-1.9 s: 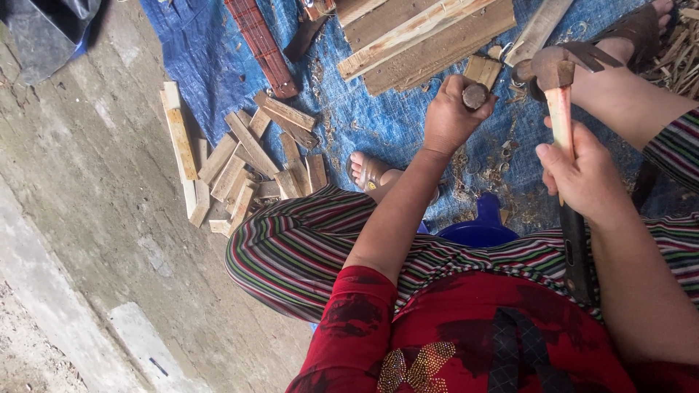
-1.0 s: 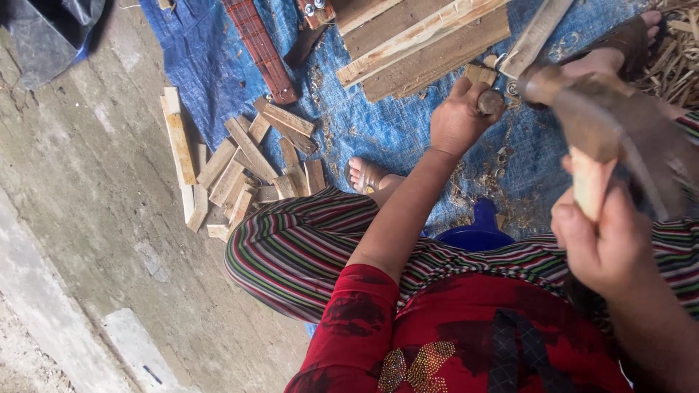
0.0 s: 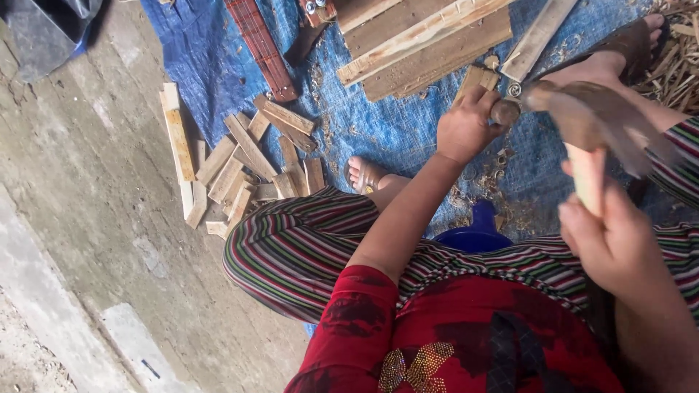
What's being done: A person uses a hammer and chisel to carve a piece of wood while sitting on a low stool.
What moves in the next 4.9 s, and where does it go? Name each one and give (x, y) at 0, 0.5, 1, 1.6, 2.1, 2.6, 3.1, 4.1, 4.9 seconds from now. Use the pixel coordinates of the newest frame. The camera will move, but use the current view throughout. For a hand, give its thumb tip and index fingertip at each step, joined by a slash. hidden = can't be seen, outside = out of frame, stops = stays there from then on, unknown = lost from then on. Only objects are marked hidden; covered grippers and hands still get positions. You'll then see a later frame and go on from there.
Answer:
claw hammer with black grip: (588, 186) (574, 200) (636, 214) (575, 211) (556, 203) (558, 200) (591, 182) (563, 199) (562, 201)
wooden-handled chisel: (495, 107) (499, 142) (502, 147) (494, 118) (492, 125) (493, 126) (456, 102) (440, 86) (440, 91)
left hand: (505, 126)/(498, 101) (501, 149)/(505, 135) (509, 149)/(505, 140) (510, 127)/(503, 111) (501, 131)/(497, 114) (514, 140)/(514, 113) (474, 106)/(465, 93) (453, 94)/(448, 73) (452, 97)/(452, 80)
right hand: (565, 207)/(561, 171) (554, 215)/(548, 182) (602, 227)/(600, 196) (554, 222)/(551, 198) (540, 214)/(531, 196) (539, 211)/(531, 192) (569, 183)/(562, 174) (539, 186)/(533, 179) (539, 188)/(532, 179)

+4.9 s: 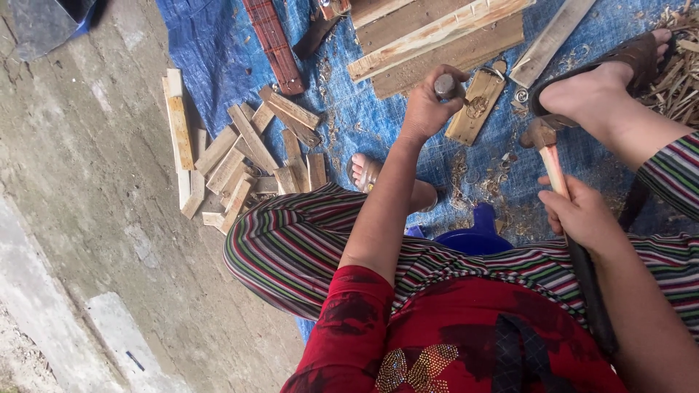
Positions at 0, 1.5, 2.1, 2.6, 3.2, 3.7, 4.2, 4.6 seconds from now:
claw hammer with black grip: (566, 207) (547, 173) (504, 161) (567, 155) (515, 168) (512, 170) (511, 168) (513, 144)
wooden-handled chisel: (451, 91) (461, 96) (463, 92) (445, 93) (434, 93) (425, 96) (417, 103) (431, 95)
left hand: (462, 98)/(464, 80) (468, 107)/(475, 83) (478, 106)/(473, 100) (461, 99)/(457, 83) (451, 99)/(445, 79) (431, 96)/(424, 81) (419, 102)/(407, 92) (439, 94)/(429, 88)
right hand: (544, 193)/(537, 184) (531, 187)/(519, 170) (503, 170)/(496, 147) (561, 148)/(542, 148) (501, 135)/(495, 146) (501, 136)/(492, 148) (503, 136)/(493, 147) (499, 116)/(491, 122)

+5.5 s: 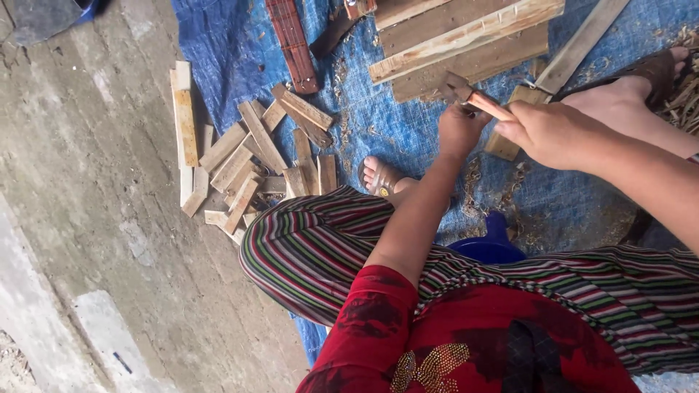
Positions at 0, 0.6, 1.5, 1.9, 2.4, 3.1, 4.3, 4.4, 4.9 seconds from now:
claw hammer with black grip: (508, 118) (561, 169) (536, 184) (537, 185) (537, 185) (537, 187) (549, 172) (553, 176) (557, 175)
wooden-handled chisel: (470, 107) (474, 95) (471, 99) (476, 100) (478, 99) (496, 108) (494, 99) stops
left hand: (489, 109)/(482, 110) (487, 100)/(474, 99) (486, 103)/(474, 103) (491, 104)/(475, 95) (495, 104)/(473, 98) (514, 113)/(490, 98) (515, 109)/(499, 92) (513, 109)/(499, 91) (517, 113)/(501, 89)
right hand: (499, 127)/(520, 137) (548, 141)/(540, 154) (528, 154)/(518, 164) (527, 153)/(517, 164) (527, 153)/(517, 165) (527, 154)/(516, 165) (550, 172)/(531, 154) (547, 172)/(529, 160) (550, 178)/(533, 161)

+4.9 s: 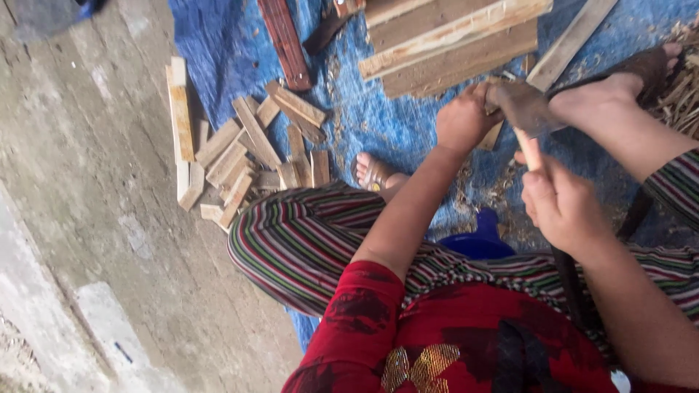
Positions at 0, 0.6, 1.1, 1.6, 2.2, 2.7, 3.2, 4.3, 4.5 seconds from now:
claw hammer with black grip: (538, 172) (550, 174) (564, 173) (531, 184) (529, 184) (533, 184) (535, 184) (652, 246) (652, 256)
wooden-handled chisel: (487, 98) (488, 100) (493, 100) (474, 110) (430, 104) (483, 113) (498, 133) (514, 160) (517, 157)
small carved wood block: (494, 129) (494, 129) (494, 129) (488, 127) (473, 121) stops
left hand: (506, 111)/(490, 87) (503, 106)/(488, 90) (513, 103)/(483, 95) (492, 109)/(469, 103) (443, 103)/(432, 97) (494, 125)/(485, 103) (501, 138)/(495, 123) (516, 153)/(514, 154) (521, 150)/(517, 147)
right hand: (532, 175)/(517, 158) (545, 168)/(523, 169) (557, 153)/(539, 154) (515, 148)/(514, 173) (515, 149)/(512, 162) (515, 150)/(512, 168) (519, 149)/(515, 161) (631, 219)/(624, 191) (629, 228)/(618, 212)

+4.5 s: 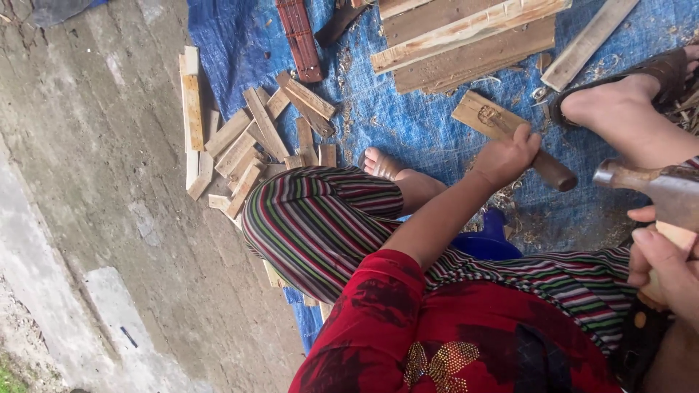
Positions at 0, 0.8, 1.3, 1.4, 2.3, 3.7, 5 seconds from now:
claw hammer with black grip: (666, 260) (686, 278) (698, 289) (631, 213) outside (688, 322) (686, 253)
wooden-handled chisel: (530, 155) (539, 129) (544, 122) (541, 123) (544, 125) (534, 125) (516, 122)
left hand: (534, 148)/(531, 144) (551, 130)/(536, 125) (564, 139)/(561, 112) (558, 132)/(556, 117) (562, 137)/(561, 121) (550, 134)/(549, 114) (536, 128)/(535, 116)

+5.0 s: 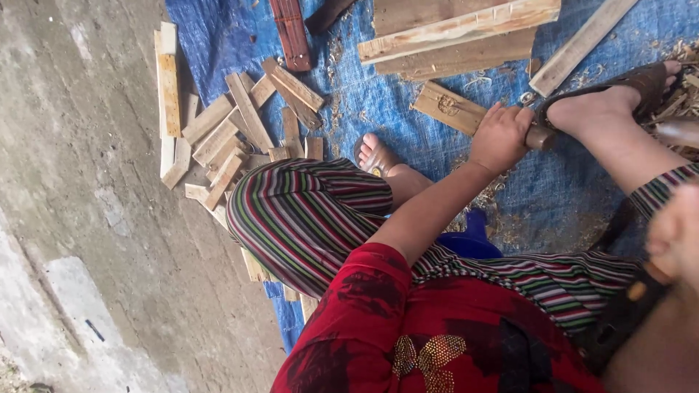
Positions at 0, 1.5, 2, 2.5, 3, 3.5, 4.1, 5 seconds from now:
claw hammer with black grip: (661, 262) (622, 222) (625, 227) (634, 230) (640, 230) (645, 236) (658, 269) (643, 237)
wooden-handled chisel: (511, 128) (537, 121) (539, 125) (539, 126) (540, 125) (536, 122) (526, 141) (431, 87)
left hand: (530, 135)/(530, 123) (555, 138)/(558, 120) (555, 140)/(558, 122) (549, 140)/(556, 120) (549, 135)/(555, 121) (543, 130)/(553, 113) (540, 159)/(552, 149) (447, 80)/(433, 81)
right hand: (641, 179)/(645, 203) (622, 177)/(610, 224) (625, 183)/(617, 227) (632, 180)/(622, 228) (639, 179)/(631, 221) (639, 175)/(639, 194) (597, 187)/(594, 188) (642, 187)/(628, 203)

